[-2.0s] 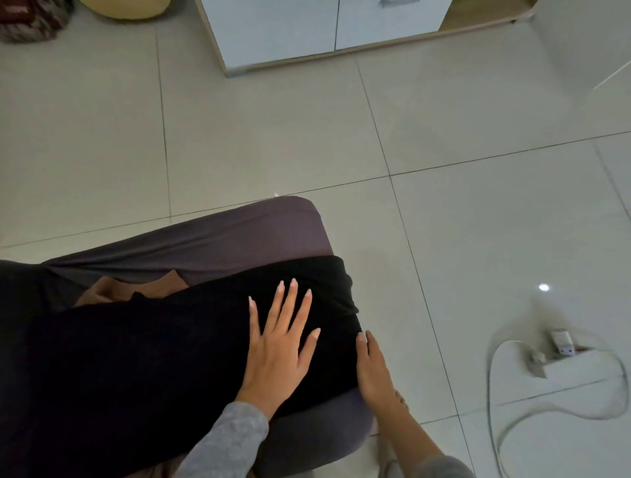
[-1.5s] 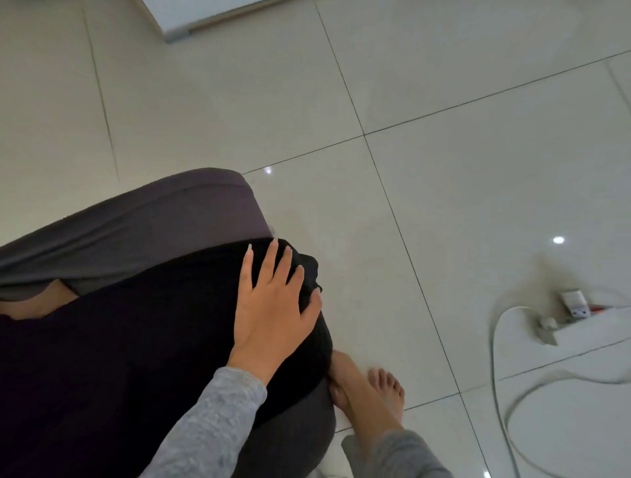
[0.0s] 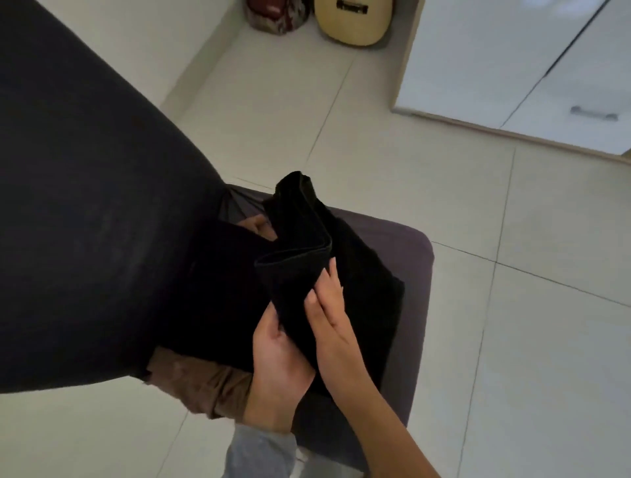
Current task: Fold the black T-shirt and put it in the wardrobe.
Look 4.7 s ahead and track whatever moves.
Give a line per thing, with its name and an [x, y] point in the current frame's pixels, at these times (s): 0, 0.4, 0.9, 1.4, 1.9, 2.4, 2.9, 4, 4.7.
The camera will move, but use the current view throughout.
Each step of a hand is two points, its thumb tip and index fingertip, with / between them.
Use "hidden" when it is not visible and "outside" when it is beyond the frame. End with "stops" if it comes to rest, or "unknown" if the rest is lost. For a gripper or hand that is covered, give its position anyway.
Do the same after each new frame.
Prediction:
black T-shirt with white lettering: [301, 296] [253, 323] [261, 321] [268, 308] [275, 313] [271, 313] [275, 310] [218, 216] hidden
left hand: [291, 295]/[320, 276] [183, 325]/[209, 316] [184, 325]/[186, 321] [169, 336]/[155, 344] [240, 326]/[205, 322] [294, 361]/[258, 366] [324, 380]/[292, 377] unknown
right hand: [308, 296]/[313, 263] [247, 271]/[239, 247] [231, 262]/[240, 255] [233, 229]/[223, 220] [254, 272]/[245, 243] [324, 289]/[312, 263] [352, 288]/[357, 273] [405, 262]/[382, 403] unknown

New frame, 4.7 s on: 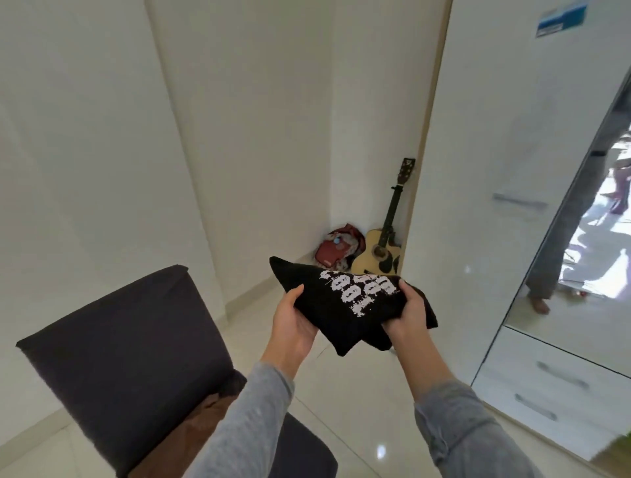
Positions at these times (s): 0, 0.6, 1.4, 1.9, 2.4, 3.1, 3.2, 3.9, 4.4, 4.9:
black T-shirt with white lettering: [352, 301] outside outside outside outside outside outside outside outside outside
left hand: [308, 288]/[316, 281] [612, 266]/outside outside outside outside outside outside outside outside outside
right hand: [393, 281]/[380, 279] outside outside outside outside outside outside outside outside outside

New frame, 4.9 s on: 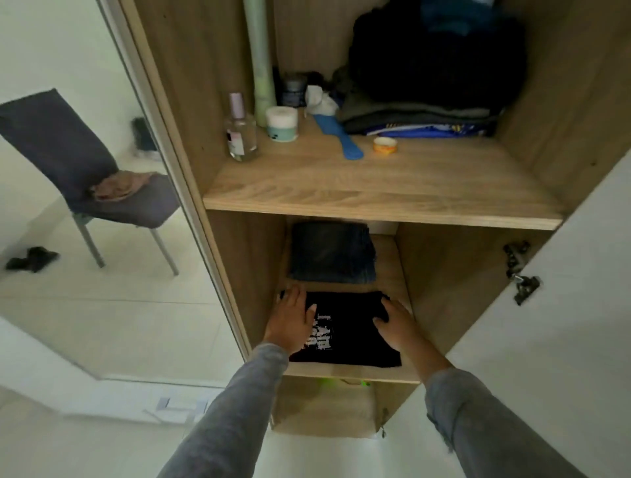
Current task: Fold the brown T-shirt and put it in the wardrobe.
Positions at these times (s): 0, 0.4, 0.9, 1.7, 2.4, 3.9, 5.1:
left hand: [313, 302]/[302, 280] [247, 354]/[234, 318] unknown
right hand: [374, 315]/[382, 294] [316, 348]/[329, 314] outside unknown

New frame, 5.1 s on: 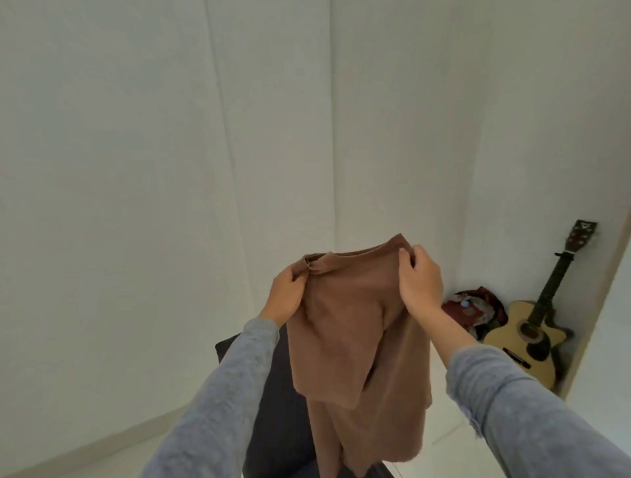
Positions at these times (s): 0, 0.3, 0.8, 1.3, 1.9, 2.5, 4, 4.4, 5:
brown T-shirt: [360, 355] [371, 347] [378, 364] [426, 387] [387, 393] [315, 390] [317, 413] [310, 431] [347, 380]
left hand: [308, 269]/[316, 260] [319, 242]/[320, 246] [306, 261]/[307, 250] [394, 302]/[384, 282] [338, 251]/[352, 247] [291, 248]/[299, 241] [301, 279]/[316, 275] [274, 292]/[276, 282] [326, 363]/[322, 352]
right hand: [406, 249]/[408, 268] [427, 225]/[425, 244] [420, 218]/[417, 241] [403, 232]/[405, 250] [398, 294]/[395, 294] [323, 349]/[332, 323] [328, 318]/[331, 287] [311, 325]/[310, 325] [334, 274]/[338, 280]

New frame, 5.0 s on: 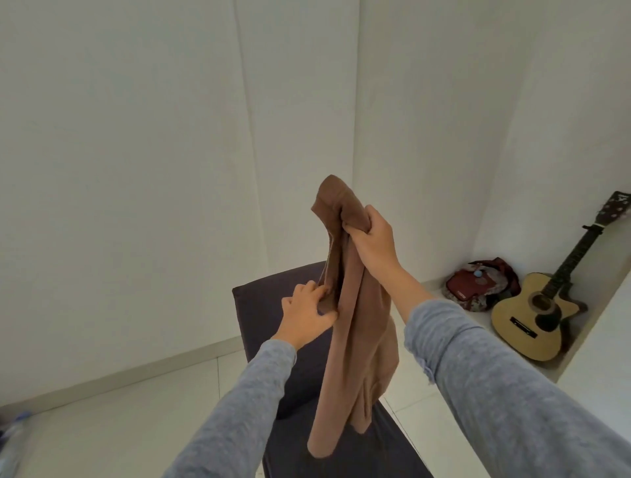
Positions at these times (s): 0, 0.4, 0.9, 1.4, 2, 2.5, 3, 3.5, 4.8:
brown T-shirt: [355, 320] [355, 327] [321, 338] [305, 357] [384, 396] [442, 463] [438, 473] [446, 474] outside
left hand: [336, 307]/[332, 298] [263, 260]/[261, 246] [271, 253]/[268, 242] [236, 299]/[246, 277] [256, 326]/[262, 316] [279, 326]/[276, 311] [284, 340]/[288, 337] [345, 402]/[320, 404] outside
right hand: [349, 222]/[352, 228] [398, 247]/[423, 240] [382, 265]/[395, 265] [373, 278]/[373, 283] [455, 282]/[452, 286] [457, 327]/[466, 330] [475, 303]/[470, 319] [504, 342]/[495, 350] outside

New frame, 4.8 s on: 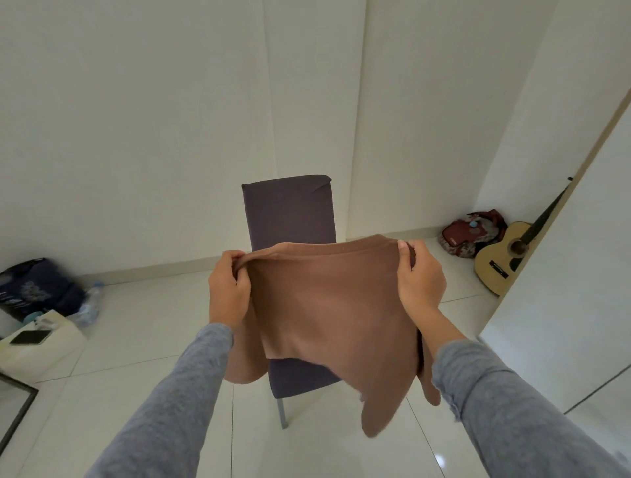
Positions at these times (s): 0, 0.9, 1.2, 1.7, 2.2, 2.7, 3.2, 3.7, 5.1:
brown T-shirt: [330, 315] [325, 296] [318, 291] [312, 294] [311, 308] [309, 311] [307, 318] [308, 320] [303, 323]
left hand: [241, 267]/[248, 256] [261, 276]/[264, 273] [256, 267]/[259, 264] [257, 275]/[259, 274] [267, 294]/[262, 293] [286, 294]/[277, 300] [258, 313]/[258, 304] [284, 310]/[289, 302] [254, 308]/[259, 308]
right hand: [407, 242]/[402, 250] [371, 252]/[370, 258] [358, 245]/[359, 250] [341, 254]/[342, 258] [336, 277]/[336, 271] [332, 291]/[335, 288] [339, 307]/[347, 310] [308, 344]/[328, 340] [276, 392]/[281, 390]

